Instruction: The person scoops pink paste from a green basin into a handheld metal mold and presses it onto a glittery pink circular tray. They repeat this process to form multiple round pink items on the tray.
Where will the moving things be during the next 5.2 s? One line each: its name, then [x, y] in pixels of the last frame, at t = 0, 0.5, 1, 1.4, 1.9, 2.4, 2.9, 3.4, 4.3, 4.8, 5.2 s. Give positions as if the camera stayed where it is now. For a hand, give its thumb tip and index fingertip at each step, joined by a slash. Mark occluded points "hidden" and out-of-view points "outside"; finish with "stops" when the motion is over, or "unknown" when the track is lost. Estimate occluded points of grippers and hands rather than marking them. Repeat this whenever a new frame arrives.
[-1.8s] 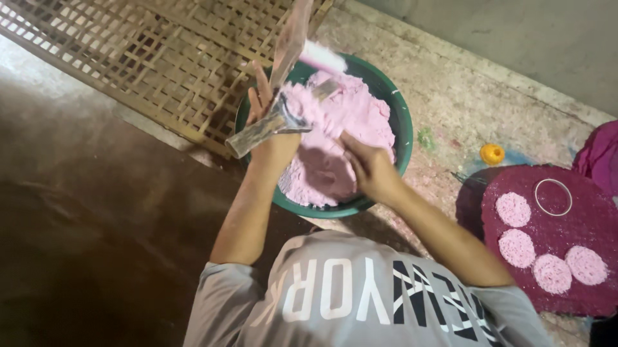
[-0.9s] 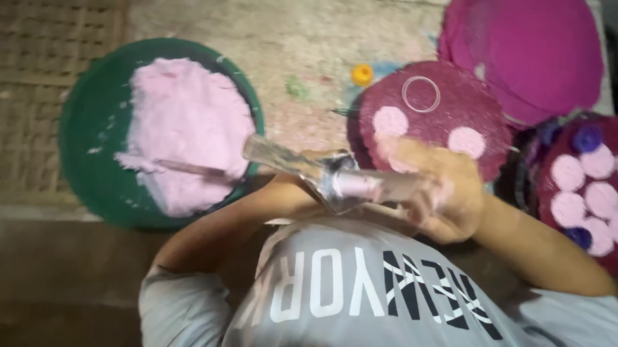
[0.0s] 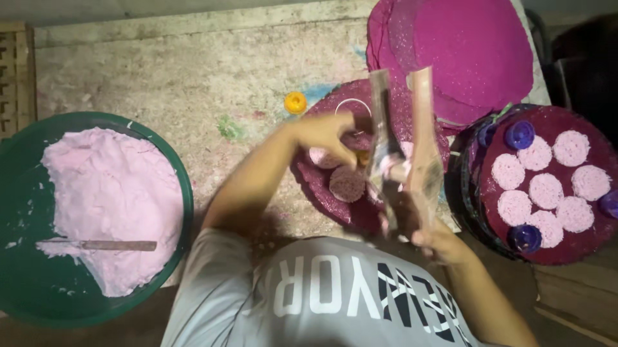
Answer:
wooden hand press with brass cylinder: [401, 166] [448, 166] [442, 169] [359, 175] [340, 134] [345, 131] [334, 136] [343, 129] [398, 133] [453, 160] [480, 169]
thin white ring mold: [352, 115] [352, 115] [331, 152] [332, 159] [332, 159] [332, 159] [332, 159] [332, 159] [332, 159] [335, 160] [360, 141]
glittery maroon round mesh tray: [367, 154] [368, 142] stops
left hand: [353, 152]/[365, 130] [306, 148]/[298, 129] [317, 180]/[325, 165] [294, 115]/[332, 99] [269, 96]/[282, 97] [281, 92]/[293, 95] [278, 91]/[285, 96] [285, 82]/[293, 87] [318, 173]/[324, 158] [331, 182]/[331, 130] [353, 165]/[360, 115]
right hand: [413, 238]/[390, 194] [414, 223]/[412, 188] [408, 230]/[412, 190] [406, 200]/[376, 217] [382, 144]/[386, 180] [374, 139]/[389, 167] [365, 147]/[377, 180] [370, 139]/[383, 168] [418, 160]/[393, 154] [469, 191]/[436, 170] [492, 207]/[457, 181]

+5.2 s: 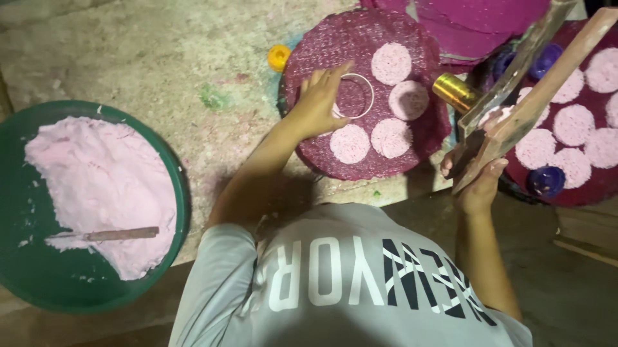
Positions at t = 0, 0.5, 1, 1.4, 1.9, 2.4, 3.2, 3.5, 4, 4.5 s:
wooden hand press with brass cylinder: [500, 118] [424, 90] [366, 77] [379, 70] [377, 85] [396, 44] outside [64, 314] outside [17, 258]
wooden-handled spatula knife: [103, 235] [103, 235] [103, 235] [103, 235] [103, 235] [103, 235] [103, 235] [90, 229] [69, 218] [27, 250]
left hand: [347, 124]/[349, 63] [359, 48]/[378, 21] [295, 19]/[306, 36] [315, 22]/[322, 39] [319, 33]/[323, 48] [355, 80]/[333, 32] [182, 307]/[190, 295] [51, 346]/[85, 315] outside [38, 254]/outside
right hand: [511, 166]/[471, 134] [457, 131]/[433, 134] [397, 84]/[407, 119] [407, 78]/[423, 101] [407, 93]/[425, 119] [417, 92]/[437, 73] outside/[239, 326] [12, 213]/outside [107, 209]/[90, 199] [48, 255]/[14, 257]

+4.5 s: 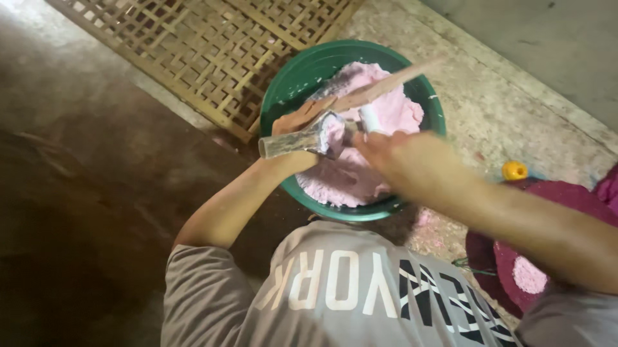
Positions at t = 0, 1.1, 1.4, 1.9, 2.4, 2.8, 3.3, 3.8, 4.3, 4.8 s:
wooden hand press with brass cylinder: [330, 127] [309, 97] [335, 125] [299, 125] [235, 86] [439, 172] [500, 274] [590, 299] [596, 268] [597, 271]
wooden-handled spatula knife: [351, 135] [349, 142] [374, 140] [361, 142] [368, 140] [310, 144] stops
left hand: [334, 137]/[335, 103] [317, 109]/[306, 75] [331, 127]/[325, 94] [314, 144]/[316, 108] [267, 98]/[258, 87] [392, 202]/[407, 184] [456, 283]/[481, 268] [601, 291]/outside [595, 188]/[599, 203] [590, 190]/[610, 211]
right hand: [388, 160]/[365, 137] [373, 168]/[365, 142] [398, 149]/[386, 143] [427, 161]/[413, 147] [399, 165]/[382, 145] [542, 155]/[509, 88] [538, 309]/[577, 297] outside/[558, 325] [612, 311]/[567, 323] outside/[572, 312]

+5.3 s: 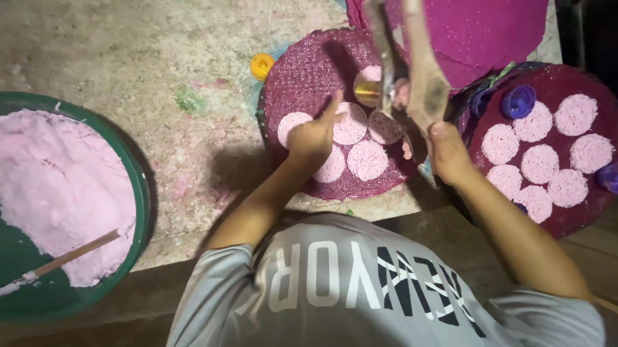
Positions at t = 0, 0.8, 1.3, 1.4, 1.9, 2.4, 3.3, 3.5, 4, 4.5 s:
wooden hand press with brass cylinder: [410, 92] [510, 135] [510, 137] [509, 139] [508, 144] [510, 143] [511, 144] [508, 140] [484, 129] [485, 136]
thin white ring mold: [348, 123] [348, 114] [348, 114] [347, 112] [308, 59] [307, 56] [307, 56] [307, 56] [307, 56] [301, 110]
glittery maroon round mesh tray: [340, 116] [340, 116] [340, 116] [340, 116] [340, 116] [340, 116] [340, 116] [341, 106] [354, 109] [357, 111]
left hand: [330, 124]/[334, 94] [337, 136]/[340, 92] [346, 141]/[344, 78] [346, 139]/[341, 74] [311, 88]/[311, 68] [321, 111]/[329, 92] [295, 71]/[294, 47] [263, 65]/[267, 49] [306, 165]/[271, 129] [311, 134]/[277, 82]
right hand: [436, 121]/[410, 126] [515, 187]/[468, 143] [516, 189]/[460, 152] [517, 189]/[459, 151] [512, 193]/[455, 159] [514, 193]/[458, 156] [512, 195]/[465, 151] [510, 194]/[462, 151] [494, 178]/[459, 140] [489, 193]/[459, 154]

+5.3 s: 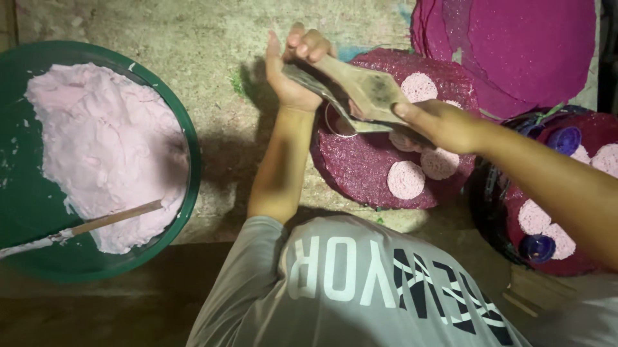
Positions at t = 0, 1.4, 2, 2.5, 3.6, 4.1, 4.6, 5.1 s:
wooden hand press with brass cylinder: [362, 94] [352, 83] [358, 77] [432, 87] [508, 160] [313, 294] outside outside
thin white ring mold: [344, 118] [344, 118] [344, 118] [344, 118] [365, 151] [368, 144] stops
left hand: [268, 35]/[292, 48] [284, 27]/[292, 40] [308, 62]/[323, 71] [315, 142]/[327, 113] [365, 177]/[365, 111] [315, 314]/[338, 278] outside/[169, 334] [6, 277]/[20, 258]
right hand: [398, 108]/[410, 144] [381, 102]/[389, 115] [389, 99]/[387, 104] [449, 127]/[421, 130] [500, 203]/[471, 178] [369, 287]/[379, 248] outside/[235, 342] [2, 233]/outside

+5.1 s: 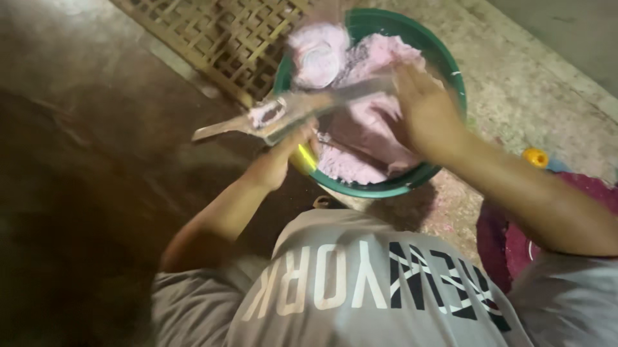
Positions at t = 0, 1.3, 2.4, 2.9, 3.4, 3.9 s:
wooden hand press with brass cylinder: [290, 106] [256, 81] [345, 118] [334, 111] [323, 77] [329, 68]
wooden-handled spatula knife: [352, 151] [364, 123] [401, 141] [404, 126] [367, 75] [366, 104]
left hand: [305, 133]/[317, 130] [288, 90]/[274, 81] [343, 140]/[351, 99] [347, 131]/[345, 85] [337, 85]/[317, 47] [341, 86]/[316, 32]
right hand: [376, 117]/[376, 90] [380, 130]/[372, 126] [387, 148]/[383, 132] [390, 144]/[388, 135] [398, 121]/[389, 88] [380, 125]/[377, 99]

